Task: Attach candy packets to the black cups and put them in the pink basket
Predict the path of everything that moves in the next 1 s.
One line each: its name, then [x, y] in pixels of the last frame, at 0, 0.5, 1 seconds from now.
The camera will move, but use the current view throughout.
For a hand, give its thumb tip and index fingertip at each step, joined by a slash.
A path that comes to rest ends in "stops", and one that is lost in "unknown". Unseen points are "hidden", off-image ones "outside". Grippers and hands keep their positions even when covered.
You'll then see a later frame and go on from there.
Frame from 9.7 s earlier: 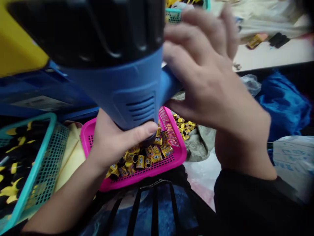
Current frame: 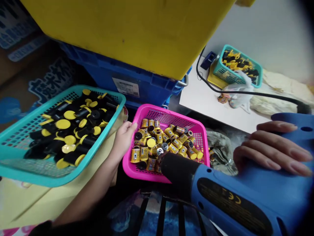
pink plastic basket: [166, 144] [158, 150] [174, 140]
left hand: [138, 124]/[137, 130] [137, 140]/[133, 128] [172, 125]/[167, 117]

